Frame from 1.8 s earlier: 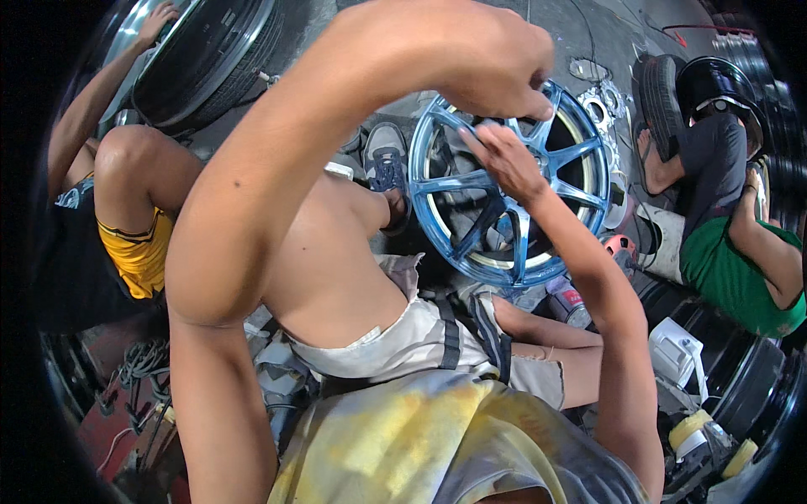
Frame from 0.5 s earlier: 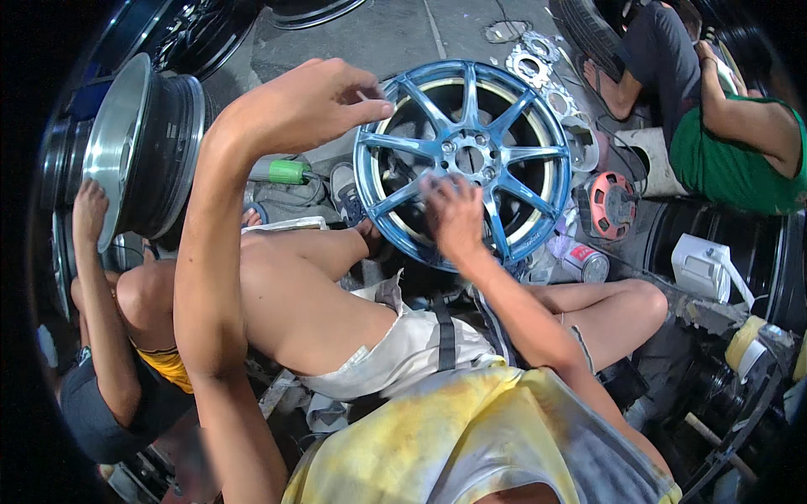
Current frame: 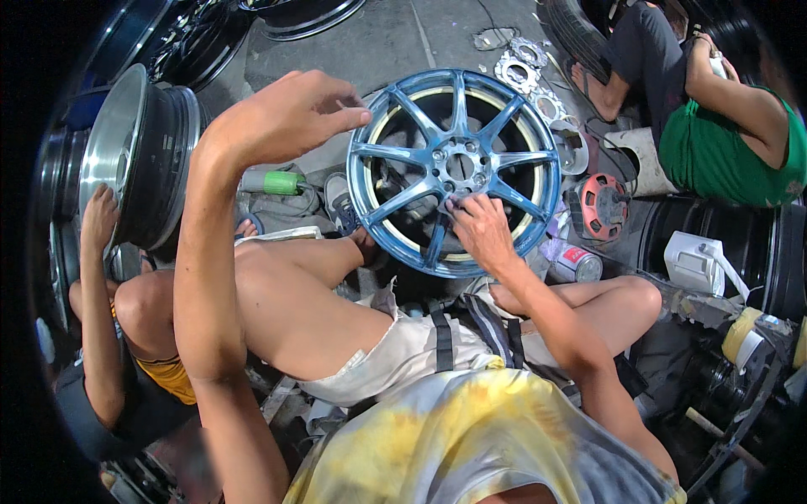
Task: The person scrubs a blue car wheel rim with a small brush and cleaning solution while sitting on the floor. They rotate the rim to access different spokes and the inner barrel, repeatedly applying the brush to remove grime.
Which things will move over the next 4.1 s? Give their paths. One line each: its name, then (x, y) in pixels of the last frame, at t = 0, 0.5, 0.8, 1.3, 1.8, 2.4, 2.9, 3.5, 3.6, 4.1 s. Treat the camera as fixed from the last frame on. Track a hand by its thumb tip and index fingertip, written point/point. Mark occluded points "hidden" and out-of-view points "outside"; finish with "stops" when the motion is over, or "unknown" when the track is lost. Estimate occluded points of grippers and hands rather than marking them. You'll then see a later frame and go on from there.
small gray-blue scrubbing pad: (453, 204) (428, 176) (429, 175) (420, 173) (448, 221) (450, 199) (448, 224) (429, 238) (429, 268) (482, 244)
left hand: (367, 114)/(356, 107) (369, 113)/(354, 106) (377, 119)/(360, 112) (380, 114)/(369, 110) (382, 122)/(366, 114) (379, 121)/(361, 115) (372, 121)/(353, 112) (362, 125)/(344, 118) (361, 125)/(342, 119) (368, 136)/(350, 134)
right hand: (457, 219)/(451, 199) (429, 183)/(414, 169) (431, 184)/(423, 175) (431, 182)/(427, 172) (450, 242)/(445, 229) (450, 235)/(445, 213) (444, 239)/(446, 232) (443, 255)/(435, 238) (445, 272)/(426, 254) (489, 266)/(486, 254)

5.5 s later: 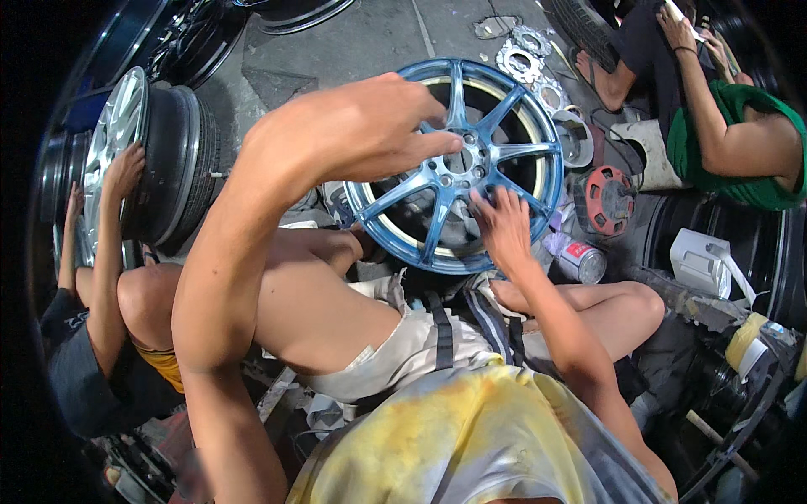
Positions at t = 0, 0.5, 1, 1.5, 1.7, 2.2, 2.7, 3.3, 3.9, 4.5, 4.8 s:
small gray-blue scrubbing pad: (479, 202) (490, 221) (514, 192) (518, 184) (487, 218) (470, 172) (479, 192) hidden hidden hidden hidden
left hand: (442, 137)/(417, 124) (422, 124)/(401, 115) (367, 156)/(341, 152) (345, 165)/(338, 183) (371, 85)/(368, 97) (505, 97)/(471, 82) (480, 118)/(454, 99) (464, 123)/(441, 109) (456, 124)/(441, 101) (451, 129)/(431, 111) (443, 125)/(423, 111)
right hand: (483, 221)/(477, 197) (486, 229)/(484, 207) (511, 205)/(514, 202) (516, 189)/(514, 196) (482, 214)/(482, 217) (469, 196)/(470, 173) (472, 203)/(472, 182) (480, 189)/(480, 172) (477, 172)/(488, 176) (475, 198)/(463, 185) (475, 186)/(461, 179)

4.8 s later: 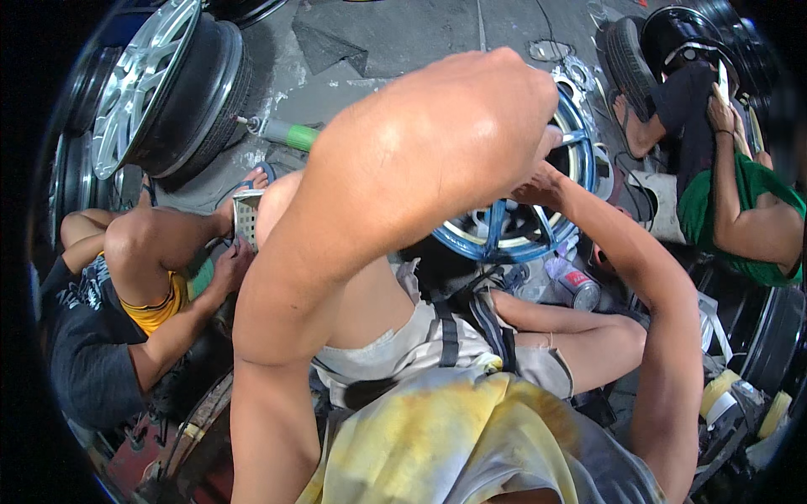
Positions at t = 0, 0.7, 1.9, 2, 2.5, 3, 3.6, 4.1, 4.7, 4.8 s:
blue car wheel rim: (501, 164) (501, 164) (501, 164) (501, 164) (501, 164) (501, 164) (497, 150) (485, 151) stops
small gray-blue scrubbing pad: hidden hidden (540, 214) (541, 215) (521, 181) (531, 193) (560, 170) (519, 226) (522, 243) (517, 222)
left hand: (537, 134)/(514, 114) (520, 128)/(502, 98) (559, 132)/(533, 112) (563, 128)/(536, 105) (569, 142)/(547, 119) (512, 147)/(487, 131) (459, 203)/(437, 183) (455, 102)/(447, 86) (332, 71)/(317, 81) (323, 74)/(310, 86)
right hand: (501, 195)/(489, 186) (514, 193)/(487, 186) (542, 233)/(535, 204) (540, 230)/(533, 201) (530, 215)/(525, 188) (531, 218)/(529, 192) (561, 171)/(567, 180) (515, 239)/(518, 228) (517, 259)/(517, 233) (513, 243)/(512, 217)

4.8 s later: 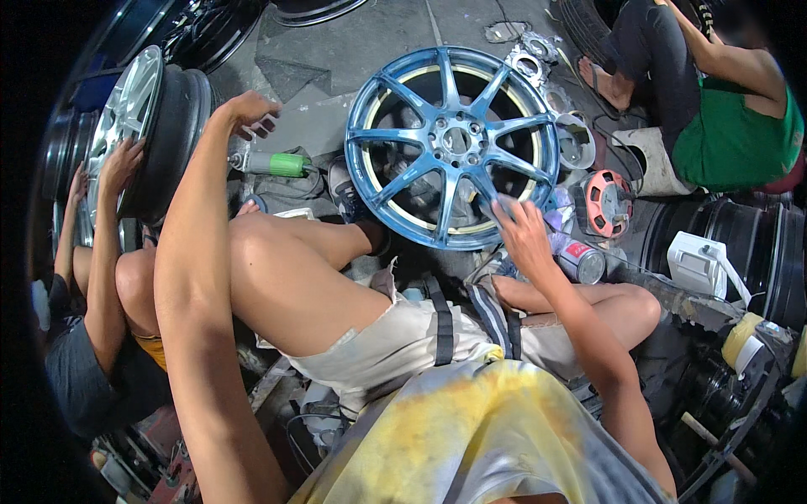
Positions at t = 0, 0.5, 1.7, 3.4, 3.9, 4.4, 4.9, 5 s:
small gray-blue scrubbing pad: (502, 204) (484, 186) (512, 144) (491, 127) (493, 129) (498, 131) (490, 122) (495, 131)
left hand: (288, 102)/(279, 115) (330, 63)/(319, 76) (331, 64)/(324, 80) (335, 67)/(330, 82) (330, 67)/(323, 82) stops
right hand: (502, 226)/(495, 200) (489, 207)/(482, 183) (511, 150)/(511, 138) (483, 136)/(499, 126) (488, 129)/(500, 127) (490, 131)/(507, 135) stops

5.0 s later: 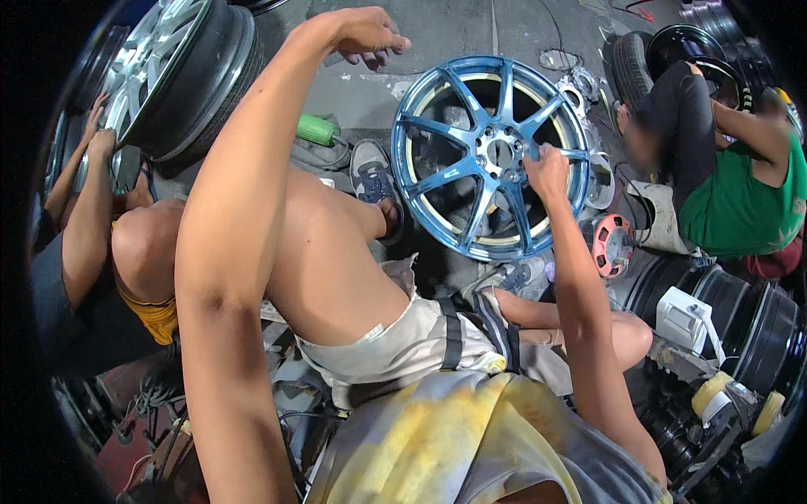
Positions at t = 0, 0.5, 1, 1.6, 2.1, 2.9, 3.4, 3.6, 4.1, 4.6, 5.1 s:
small gray-blue scrubbing pad: (532, 152) (579, 181) (581, 206) (567, 200) (552, 186) (497, 151) (493, 155) (492, 150) (493, 153) (494, 155) (533, 173)
left hand: (402, 44)/(390, 51) (417, 66)/(399, 65) (504, 210)/(478, 160) (477, 156)/(458, 145) (429, 83)/(412, 76) (423, 78)/(403, 95) stops
right hand: (525, 155)/(538, 156) (570, 180)/(578, 180) (573, 205)/(581, 205) (562, 196)/(558, 194) (548, 186)/(551, 186) (490, 173)/(490, 156) (493, 174)/(488, 163) (494, 171)/(488, 158) (491, 172)/(483, 159) (494, 172)/(487, 160) (531, 174)/(530, 162)

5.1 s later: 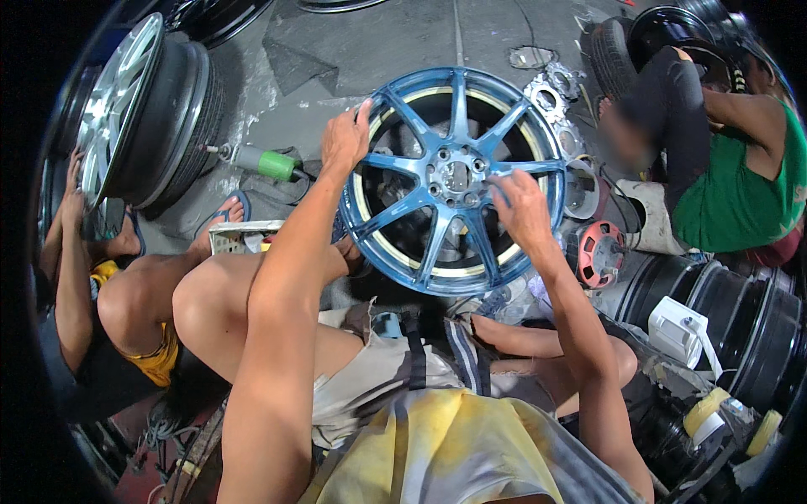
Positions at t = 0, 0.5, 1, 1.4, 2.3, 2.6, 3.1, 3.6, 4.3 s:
small gray-blue scrubbing pad: (499, 192) (484, 155) (472, 151) (480, 155) (540, 116) (542, 116) (538, 113) (536, 128) (537, 122)
right hand: (497, 193)/(495, 180) (491, 173)/(484, 162) (483, 170)/(477, 161) (487, 172)/(483, 164) (541, 127)/(540, 120) (540, 127)/(539, 121) (543, 128)/(543, 127) (537, 142)/(538, 138) (535, 134)/(533, 127)

